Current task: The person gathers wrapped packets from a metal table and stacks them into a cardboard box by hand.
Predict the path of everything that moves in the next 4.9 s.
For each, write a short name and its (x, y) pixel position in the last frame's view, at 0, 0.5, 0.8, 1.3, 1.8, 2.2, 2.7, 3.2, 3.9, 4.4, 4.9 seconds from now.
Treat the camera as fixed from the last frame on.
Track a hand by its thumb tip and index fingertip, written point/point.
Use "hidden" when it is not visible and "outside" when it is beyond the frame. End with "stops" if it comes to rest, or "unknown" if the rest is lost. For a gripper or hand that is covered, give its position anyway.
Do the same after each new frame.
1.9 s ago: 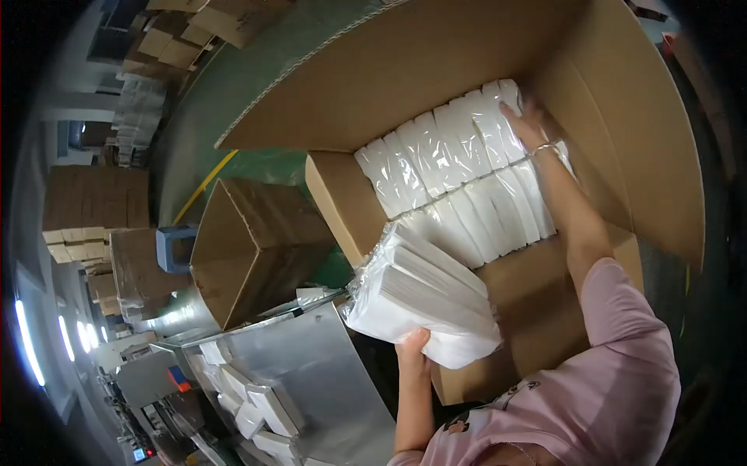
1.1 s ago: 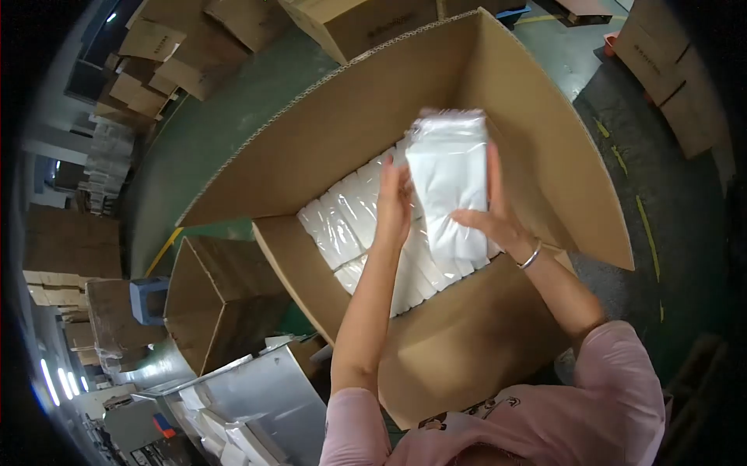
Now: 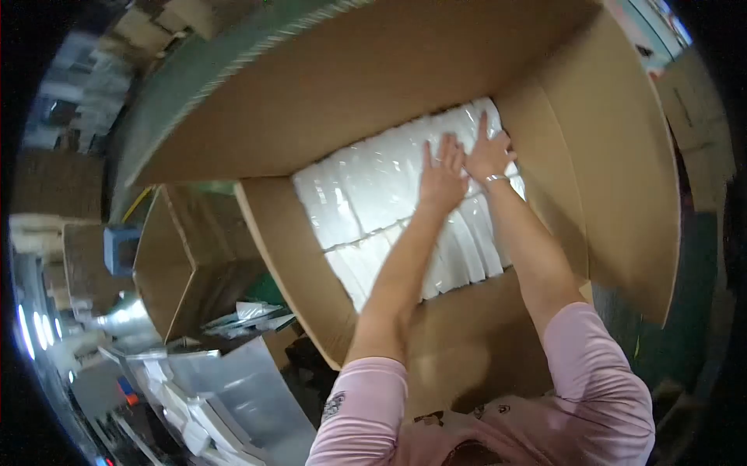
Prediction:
stack of wrapped white packets: hidden hidden outside (217, 464) (227, 456) outside outside outside outside outside outside
stack of wrapped white packets: hidden (215, 427) (215, 427) (215, 427) (215, 427) (273, 455) outside outside outside outside outside
wrapped white packet: hidden hidden (180, 411) (180, 411) (181, 352) (248, 294) stops
left hand: (467, 177)/(460, 144) outside/(271, 458) outside outside (204, 447)/(199, 444) (236, 463)/(224, 454) outside outside outside outside outside
right hand: (459, 144)/(485, 114) (462, 184)/(467, 160) (266, 403)/(242, 391) (238, 452)/(204, 449) (207, 432)/(187, 417) (250, 456)/(224, 442) outside/(285, 465) outside outside outside outside

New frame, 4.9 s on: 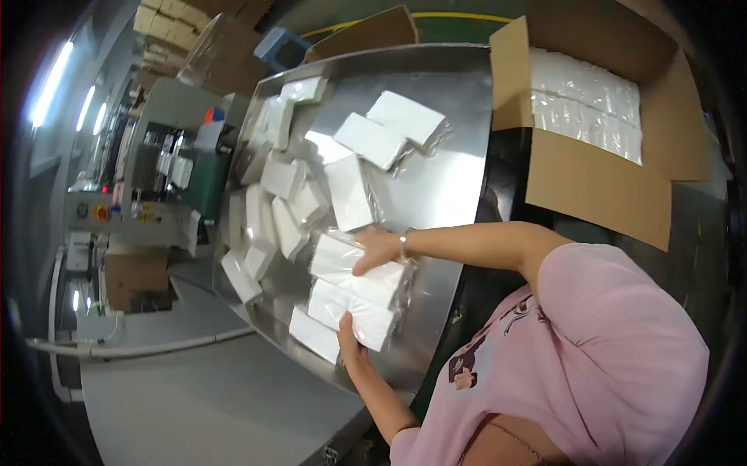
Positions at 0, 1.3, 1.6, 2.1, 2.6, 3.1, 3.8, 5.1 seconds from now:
stack of wrapped white packets: (350, 312) (587, 60) (558, 101) (551, 99) (548, 105) (548, 105) (548, 105) hidden
stack of wrapped white packets: (356, 266) (633, 85) (599, 116) (582, 123) (588, 111) (588, 111) (588, 111) hidden
wrapped white packet: (406, 118) (406, 118) (406, 118) (406, 118) (397, 133) (476, 137) (609, 147) hidden
stack of wrapped white packets: (370, 140) (370, 140) (370, 140) (370, 140) (356, 131) (412, 194) (419, 201) (419, 143)
wrapped white packet: (350, 192) (350, 192) (350, 192) (350, 192) (345, 175) (382, 235) (387, 237) (366, 189)
left hand: (347, 312)/(352, 306) (598, 84)/(564, 27) (574, 117)/(547, 81) (562, 127)/(547, 98) (394, 141)/(379, 132) (452, 218)/(434, 198) (463, 231)/(444, 207) (324, 216)/(301, 208)
right hand: (360, 277)/(361, 249) (627, 88)/(653, 77) (591, 125)/(617, 100) (573, 127)/(599, 114) (427, 106)/(426, 86) (514, 126)/(513, 109) (597, 133)/(607, 122) (399, 184)/(370, 175)

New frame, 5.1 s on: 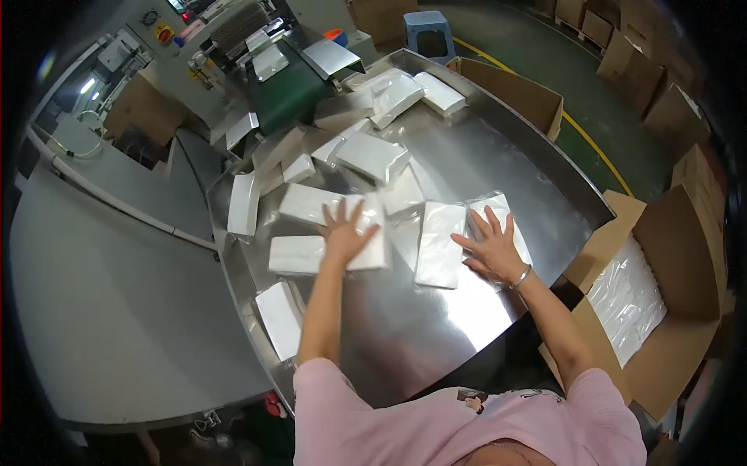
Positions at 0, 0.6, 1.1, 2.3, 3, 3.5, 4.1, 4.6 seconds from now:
stack of wrapped white packets: (500, 233) (510, 276) (464, 293) (466, 311) (415, 303) (425, 298) (433, 333) (448, 341)
stack of wrapped white packets: (313, 205) (367, 286) (367, 278) (279, 325) (375, 341) (343, 332) (377, 346) (365, 345)
wrapped white packet: (368, 231) (411, 353) (415, 367) (415, 367) (415, 367) (415, 367) hidden hidden
left hand: (378, 229)/(361, 202) (447, 325)/(441, 308) (370, 267)/(335, 261) (263, 309)/(274, 300) (369, 328)/(355, 317) (334, 322)/(342, 313) (373, 337)/(379, 320) (391, 382)/(389, 366)
right hand: (470, 264)/(456, 238) (516, 286)/(537, 256) (470, 301)/(486, 285) (472, 315)/(459, 310) (421, 311)/(429, 287) (433, 308)/(438, 288) (441, 348)/(461, 298) (466, 375)/(500, 313)

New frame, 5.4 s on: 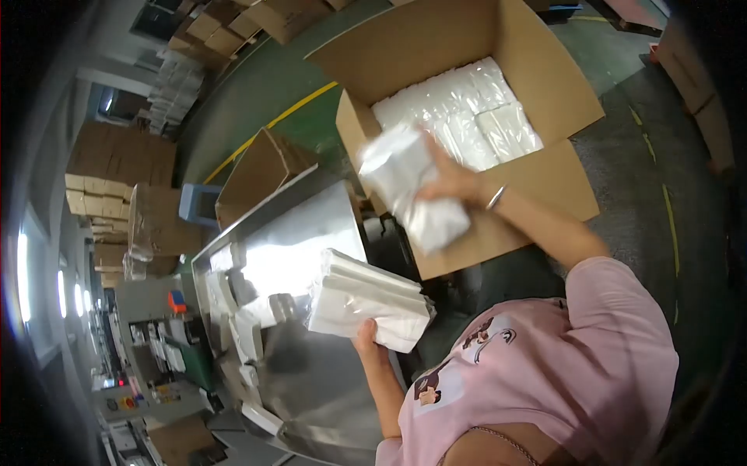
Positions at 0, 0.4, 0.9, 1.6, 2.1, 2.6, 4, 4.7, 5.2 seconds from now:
stack of wrapped white packets: (412, 186) (508, 126) (512, 129) (506, 134) (502, 137) (502, 137) hidden hidden hidden
stack of wrapped white packets: (368, 303) (389, 254) (420, 199) (513, 48) (521, 111) (522, 123) hidden hidden hidden
stack of wrapped white packets: hidden hidden hidden hidden hidden hidden hidden (283, 382) (303, 379)
left hand: (369, 321)/(360, 301) (388, 266)/(384, 259) (423, 210)/(407, 203) (511, 114)/(506, 99) (503, 137)/(502, 133) (443, 132)/(432, 123) (296, 403)/(292, 407) (289, 415)/(285, 424) (287, 401)/(285, 404)
right hand: (420, 197)/(417, 123) (493, 137)/(508, 96) (482, 131)/(505, 116) (520, 72)/(547, 34) (516, 132)/(518, 93) (495, 102)/(501, 90) (225, 350)/(217, 340) (257, 374)/(248, 373) (228, 290)/(217, 278)

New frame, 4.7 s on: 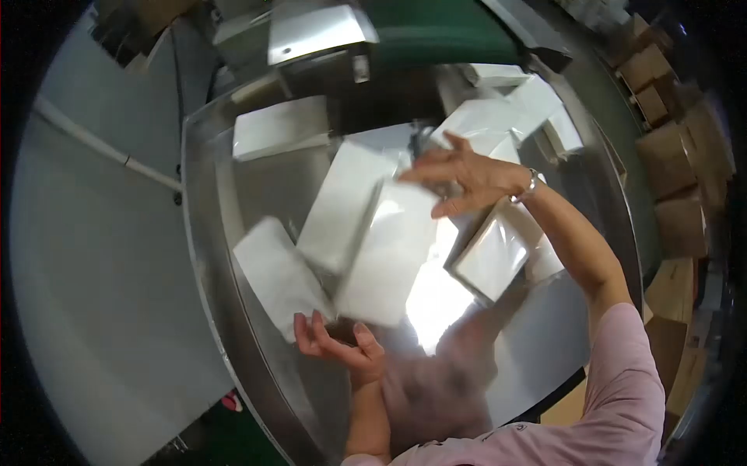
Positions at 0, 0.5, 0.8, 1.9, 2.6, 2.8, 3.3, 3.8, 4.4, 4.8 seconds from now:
stack of wrapped white packets: (388, 250) (451, 340) (451, 340) (413, 411) (475, 356) (367, 281) (419, 302) (424, 277) (446, 315) (460, 375)
stack of wrapped white packets: (560, 126) (559, 118) (575, 159) (586, 347) (546, 415) (604, 364) (558, 298) (570, 322) (562, 291) (537, 353)
left hand: (351, 327)/(313, 314) (386, 312)/(357, 290) (380, 310)/(356, 289) (412, 420)/(408, 398) (471, 367)/(463, 340) (363, 303)/(357, 268) (411, 306)/(402, 279) (417, 269)/(409, 242) (428, 308)/(430, 276) (450, 367)/(430, 329)
right hand: (434, 222)/(408, 171) (530, 125)/(539, 103) (546, 184)/(554, 159) (588, 343)/(579, 329) (546, 409)/(536, 385) (605, 358)/(599, 337) (556, 289)/(540, 278) (581, 317)/(556, 296) (574, 281)/(553, 265) (548, 371)/(541, 302)

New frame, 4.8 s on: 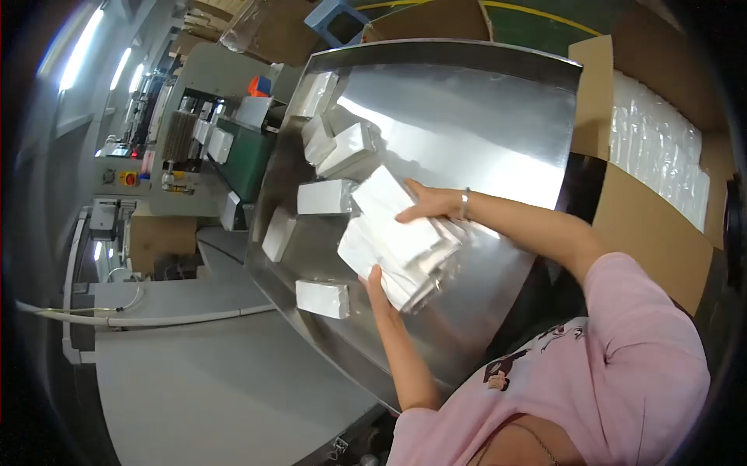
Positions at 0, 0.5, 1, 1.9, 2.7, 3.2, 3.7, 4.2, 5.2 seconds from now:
stack of wrapped white packets: (385, 266) (416, 266) (448, 269) (643, 84) (626, 83) stops
stack of wrapped white packets: (399, 216) (471, 235) (497, 240) (677, 117) (647, 98) stops
wrapped white packet: (326, 197) (326, 197) (326, 197) (326, 197) (326, 197) (320, 200) (427, 198) (539, 175) (696, 134)
left hand: (376, 266)/(372, 255) (434, 282)/(393, 260) (478, 302)/(468, 281) (650, 100)/(640, 59) (634, 137)/(632, 111) (339, 212)/(319, 202) (469, 242)/(453, 219) (518, 221)/(495, 195) (518, 169)/(507, 148)
right hand: (398, 220)/(405, 181) (485, 261)/(472, 182) (525, 277)/(524, 188) (672, 110)/(698, 111) (652, 116)/(670, 116) (572, 153)/(565, 141) (496, 181)/(490, 168) (550, 198)/(545, 177) (692, 139)/(706, 143)

